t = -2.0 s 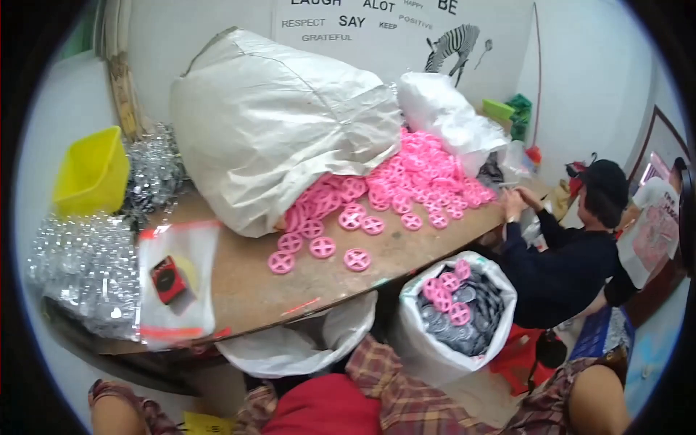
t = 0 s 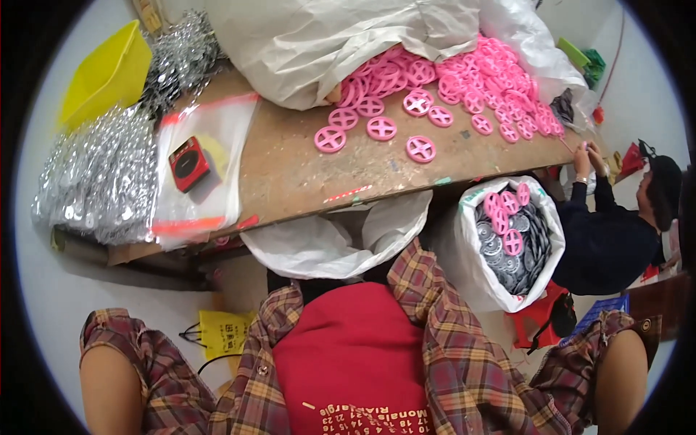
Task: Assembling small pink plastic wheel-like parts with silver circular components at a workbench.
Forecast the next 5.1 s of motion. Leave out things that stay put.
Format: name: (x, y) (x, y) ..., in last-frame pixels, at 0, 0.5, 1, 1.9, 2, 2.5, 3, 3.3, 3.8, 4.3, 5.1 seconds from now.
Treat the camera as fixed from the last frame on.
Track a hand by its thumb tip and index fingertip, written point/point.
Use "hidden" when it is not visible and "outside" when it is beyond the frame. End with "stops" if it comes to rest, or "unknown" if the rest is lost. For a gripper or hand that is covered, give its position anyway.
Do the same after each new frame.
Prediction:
small white woven sack: (335, 241) (335, 241) (335, 241) (352, 244) (346, 244) (362, 244) (355, 249) (360, 252) (377, 249) (369, 246) (368, 250)

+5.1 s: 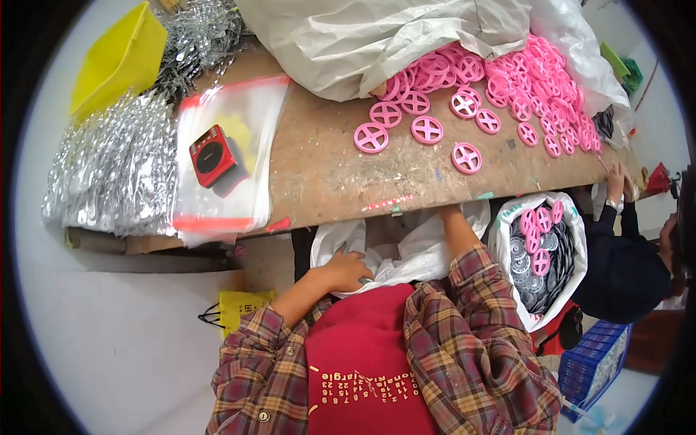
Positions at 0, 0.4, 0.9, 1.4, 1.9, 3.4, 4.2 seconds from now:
small white woven sack: (397, 250) (411, 268) (399, 256) (417, 240) (419, 250) stops
left hand: (365, 289)/(370, 282) (368, 269)/(376, 250) (361, 239)/(361, 220) (384, 243)/(387, 233) (446, 256)/(454, 248) (433, 222)/(446, 209) (372, 189)/(382, 163)
right hand: (422, 195)/(426, 181) (429, 223)/(434, 209) (438, 219)/(446, 207) (457, 269)/(458, 247) (517, 247)/(531, 233) (543, 194)/(550, 184) (554, 203)/(563, 196)

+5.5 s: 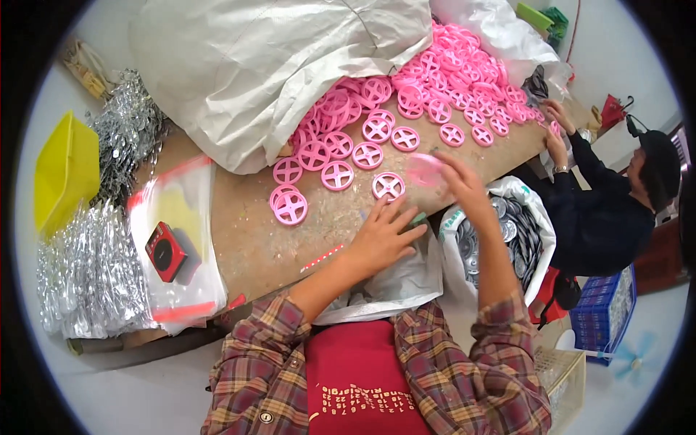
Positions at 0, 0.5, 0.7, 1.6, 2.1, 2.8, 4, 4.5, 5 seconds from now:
small white woven sack: (386, 285) (386, 285) (386, 285) (386, 285) (386, 285) (379, 281) (366, 280) stops
large white paper-lined sack: (272, 65) (272, 65) (262, 53) (241, 116) stops
pink plastic wheel: (290, 208) (290, 208) (290, 208) (290, 208) (290, 208) (290, 208) (373, 242) (379, 253) (362, 283)
silver disc: hidden hidden hidden hidden hidden hidden (373, 243) (379, 254) (363, 287)
left hand: (407, 247)/(418, 224) (338, 220)/(339, 192) (284, 155)/(257, 135) (257, 179)/(236, 155) (349, 246)/(353, 220) (352, 298)/(358, 279) (357, 237)/(366, 233) (371, 256)/(373, 239) (356, 294)/(358, 274)
right hand: (445, 168)/(439, 159) (375, 131)/(388, 107) (346, 96)/(359, 65) (446, 135)/(449, 119) (485, 240)/(493, 221) (414, 264)/(413, 252) (395, 260)/(383, 252) (389, 250)/(386, 243) (393, 284)/(394, 267)

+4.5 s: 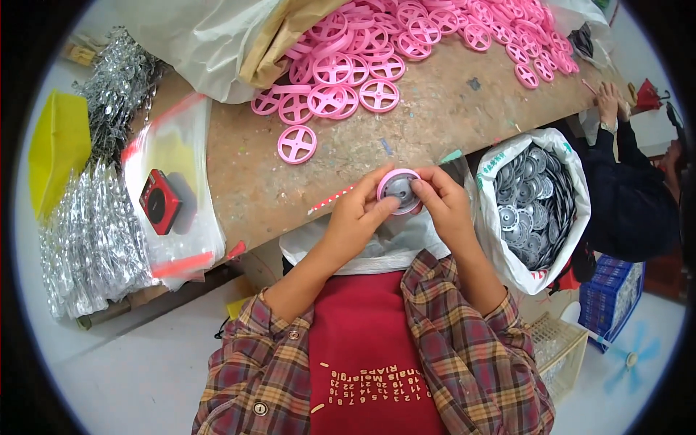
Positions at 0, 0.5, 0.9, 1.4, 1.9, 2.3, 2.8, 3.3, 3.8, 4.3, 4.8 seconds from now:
pink plastic wheel: (400, 191) (379, 225) (364, 229) hidden hidden hidden hidden hidden hidden hidden hidden
pink plastic wheel: (297, 144) (297, 144) (291, 145) (401, 184) (386, 181) (386, 198) (378, 213) (372, 225) (372, 225) hidden hidden
pink plastic wheel: (326, 100) (326, 100) (326, 100) (326, 100) (326, 100) (326, 100) (326, 100) (334, 123) (369, 150) (390, 199) (362, 222)
silver disc: (400, 192) (379, 229) hidden hidden hidden hidden hidden hidden hidden hidden hidden
silver disc: hidden hidden hidden (418, 165) (388, 185) (383, 200) hidden hidden hidden hidden hidden
silver disc: hidden hidden hidden hidden hidden hidden hidden (504, 171) (469, 161) hidden hidden
left hand: (392, 194)/(394, 174) (371, 237)/(375, 214) (303, 167)/(302, 155) (386, 204)/(393, 192) (373, 180)/(379, 162) (378, 212)/(379, 183) (361, 218)/(364, 199) (335, 140)/(333, 128) (361, 156)/(358, 135) (387, 212)/(386, 200) (357, 228)/(367, 213)
right hand: (412, 188)/(409, 179) (414, 228)/(416, 208) (515, 231)/(509, 212) (440, 163)/(434, 163) (405, 179)/(406, 168) (399, 205)/(399, 193) (509, 173)/(512, 171) (503, 175)/(509, 165) (487, 172)/(492, 157) (396, 203)/(390, 194) (372, 229)/(364, 221)

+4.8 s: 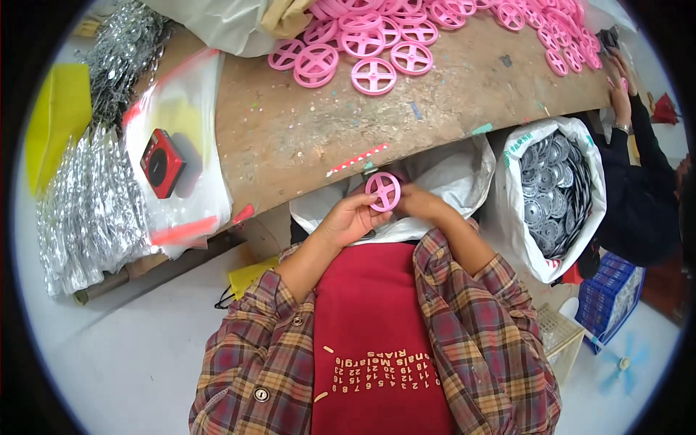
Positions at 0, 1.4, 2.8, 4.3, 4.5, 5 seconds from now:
pink plastic wheel: (382, 191) (416, 169) (391, 188) hidden hidden hidden
pink plastic wheel: (373, 76) (373, 76) (380, 75) (416, 197) (396, 193) (396, 193)
pink plastic wheel: (411, 58) (411, 58) (411, 58) (411, 58) (411, 58) (435, 84)
silver disc: hidden hidden (557, 164) (415, 199) hidden hidden
left hand: (375, 197)/(385, 183) (399, 160)/(412, 144) (378, 103)/(375, 93) (404, 205)/(408, 176) (407, 166)/(412, 147) (428, 95)/(424, 93)
right hand: (389, 200)/(381, 191) (431, 166)/(430, 140) (552, 165)/(559, 157) (455, 188)/(455, 171) (540, 163)/(549, 149) (548, 147)/(550, 136)

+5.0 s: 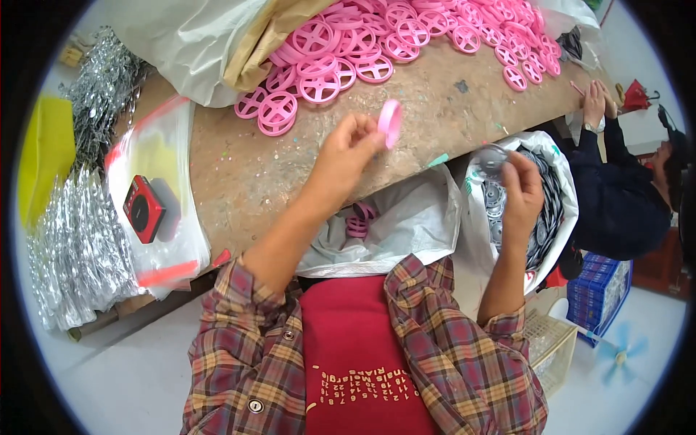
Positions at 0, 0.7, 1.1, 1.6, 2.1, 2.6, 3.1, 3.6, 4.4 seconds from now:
pink plastic wheel: (389, 123) (385, 194) (364, 228) (358, 219) (358, 219) hidden hidden hidden hidden
pink plastic wheel: (277, 110) (277, 110) (277, 110) (277, 104) (262, 111) (263, 105) (375, 178) (380, 190) (352, 233)
silver disc: (492, 162) (385, 196) hidden hidden hidden hidden hidden hidden hidden
silver disc: hidden hidden hidden hidden hidden (503, 178) (392, 176) (383, 191) hidden
left hand: (382, 135)/(379, 133) (369, 200)/(373, 179) (361, 244)/(368, 211) (293, 128)/(285, 116) (272, 118)/(255, 91) (262, 111)/(246, 99) (379, 183)/(382, 158) (371, 201)/(374, 175) (272, 132)/(259, 118)
right hand: (507, 167)/(508, 156) (396, 193)/(394, 181) (444, 205)/(442, 193) (502, 167)/(505, 167) (515, 193)/(518, 185) (516, 183)/(517, 178) (419, 182)/(412, 164) (400, 187)/(395, 173) (498, 189)/(504, 190)

